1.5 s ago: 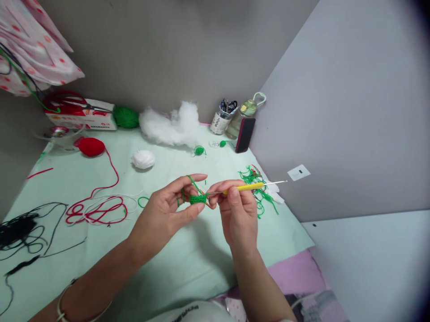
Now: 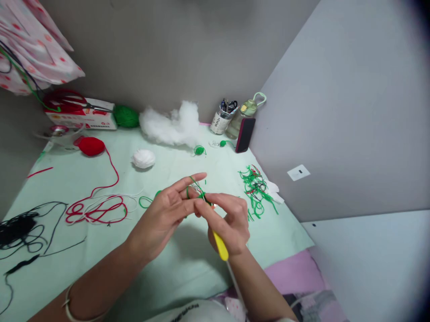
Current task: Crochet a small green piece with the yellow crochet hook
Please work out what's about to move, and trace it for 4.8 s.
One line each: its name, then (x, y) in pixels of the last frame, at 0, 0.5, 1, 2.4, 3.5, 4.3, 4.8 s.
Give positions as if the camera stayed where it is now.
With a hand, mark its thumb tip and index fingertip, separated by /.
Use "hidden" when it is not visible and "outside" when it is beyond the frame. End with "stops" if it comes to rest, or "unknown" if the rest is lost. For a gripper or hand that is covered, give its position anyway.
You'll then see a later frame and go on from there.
yellow crochet hook: (220, 243) (245, 199) (241, 199) (251, 191) (260, 202) (247, 214) (248, 195)
left hand: (205, 195)/(205, 174) (204, 199)/(206, 176) (208, 201)/(211, 180) (203, 200)/(198, 165) (200, 191)/(201, 171) (199, 198)/(200, 176) (203, 196)/(207, 176)
right hand: (205, 209)/(195, 205) (221, 194)/(211, 195) (223, 193)/(212, 195) (232, 191)/(220, 194) (233, 198)/(219, 197) (219, 204)/(207, 201) (228, 192)/(216, 193)

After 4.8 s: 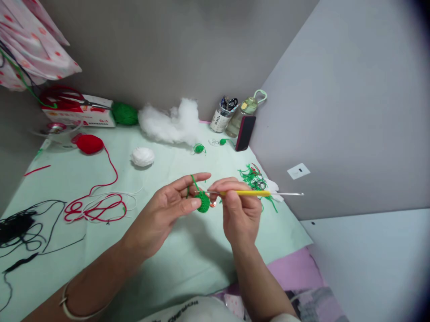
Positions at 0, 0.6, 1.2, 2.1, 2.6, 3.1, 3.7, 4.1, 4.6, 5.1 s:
yellow crochet hook: (250, 193) (245, 189) (245, 184) (244, 225) (217, 245) (244, 195) (245, 202) (245, 185) (217, 243) (245, 200)
small green crochet piece: (202, 202) (203, 205) (198, 199) (199, 196) (203, 196) (196, 195) (209, 204) (201, 201) (202, 196) (203, 204)
right hand: (229, 191)/(217, 191) (230, 187)/(217, 191) (232, 184)/(221, 190) (218, 208)/(204, 203) (209, 207)/(195, 203) (225, 192)/(216, 194) (221, 195)/(212, 194) (233, 185)/(220, 190) (207, 207)/(194, 203) (222, 196)/(210, 193)

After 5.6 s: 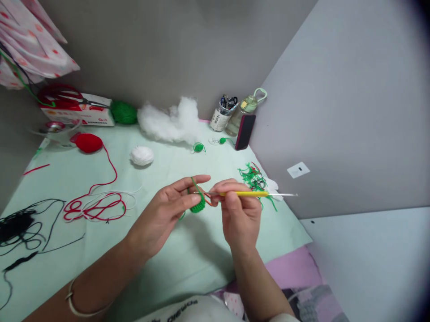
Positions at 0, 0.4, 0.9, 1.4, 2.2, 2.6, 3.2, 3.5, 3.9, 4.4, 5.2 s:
yellow crochet hook: (247, 194) (242, 186) (243, 184) (244, 217) (217, 241) (237, 235) (257, 214) (250, 199) (246, 188) (247, 193) (258, 216)
small green crochet piece: (198, 203) (200, 201) (197, 201) (191, 197) (198, 195) (202, 205) (195, 200) (204, 204) (194, 209) (205, 205) (197, 201)
left hand: (204, 191)/(209, 179) (207, 203)/(212, 180) (206, 205)/(209, 180) (201, 198)/(207, 185) (203, 194)/(206, 177) (208, 198)/(208, 172) (201, 191)/(207, 181) (209, 198)/(211, 177) (200, 197)/(214, 188) (210, 205)/(210, 172) (202, 201)/(206, 176)
right hand: (227, 191)/(216, 191) (230, 185)/(219, 189) (231, 184)/(219, 190) (218, 206)/(205, 204) (203, 207)/(190, 202) (211, 209)/(207, 204) (230, 204)/(221, 199) (232, 194)/(222, 196) (238, 186)/(229, 194) (231, 191)/(222, 193) (228, 207)/(216, 204)

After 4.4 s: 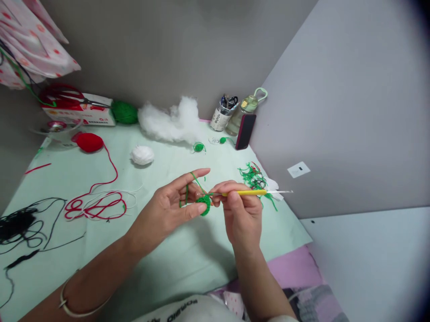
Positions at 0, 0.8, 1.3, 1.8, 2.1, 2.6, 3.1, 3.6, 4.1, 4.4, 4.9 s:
yellow crochet hook: (247, 192) (257, 215) (259, 214) (229, 254) (241, 231) (221, 243) (252, 197) (240, 217) (245, 194) (245, 188) (255, 201)
small green crochet piece: (204, 204) (196, 200) (199, 196) (196, 192) (194, 190) (200, 193) (196, 201) (199, 201) (205, 202) (202, 204) (197, 199)
left hand: (209, 203)/(209, 171) (201, 200)/(206, 175) (201, 196)/(204, 175) (198, 192)/(200, 185) (196, 189)/(195, 186) (202, 189)/(203, 170) (202, 193)/(206, 175) (204, 191)/(209, 178) (204, 195)/(212, 180) (207, 202)/(212, 182) (203, 201)/(209, 182)
right hand: (230, 190)/(221, 192) (227, 206)/(215, 202) (229, 205)/(217, 203) (208, 213)/(194, 210) (210, 210)/(198, 206) (206, 208)/(195, 204) (228, 195)/(219, 196) (216, 202)/(207, 195) (224, 189)/(217, 189) (232, 186)/(222, 190) (230, 198)/(218, 199)

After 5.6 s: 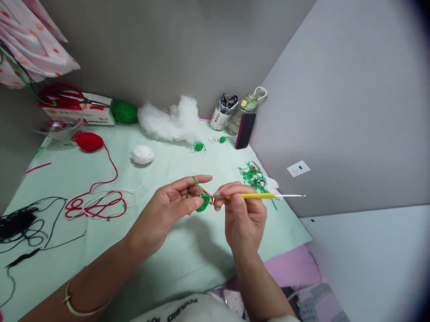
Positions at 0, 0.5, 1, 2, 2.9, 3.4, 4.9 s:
yellow crochet hook: (253, 196) (246, 189) (245, 203) (249, 207) (247, 184) (257, 197) (229, 243)
small green crochet piece: (203, 202) (195, 205) (208, 203) (194, 203) (202, 205) (196, 200) (198, 194)
left hand: (205, 194)/(209, 178) (201, 198)/(213, 181) (213, 202)/(217, 180) (197, 192)/(210, 182) (203, 207)/(214, 183) (202, 202)/(213, 182) (204, 192)/(201, 170)
right hand: (233, 193)/(222, 196) (232, 188)/(221, 192) (223, 197)/(215, 196) (226, 197)/(216, 194) (237, 183)/(226, 192) (234, 195)/(221, 197) (208, 208)/(197, 204)

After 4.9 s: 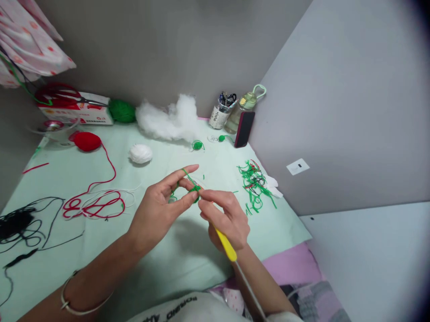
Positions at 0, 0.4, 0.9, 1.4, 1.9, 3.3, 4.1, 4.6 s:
yellow crochet hook: (225, 241) (216, 237) (243, 193) (243, 199) (245, 192) (239, 180) (251, 201) (251, 206)
small green crochet piece: (196, 192) (197, 191) (200, 201) (192, 193) (194, 196) (195, 200) (192, 194) (191, 196)
left hand: (201, 190)/(199, 168) (202, 192)/(200, 170) (202, 194)/(206, 176) (201, 186)/(205, 178) (201, 189)/(207, 175) (204, 203)/(211, 179) (199, 195)/(205, 177) (197, 197)/(204, 184)
right hand: (205, 207)/(193, 202) (202, 204)/(191, 198) (222, 191)/(213, 192) (216, 192)/(207, 188) (224, 187)/(217, 187) (227, 181)/(219, 189) (224, 197)/(210, 199) (220, 200)/(208, 200)

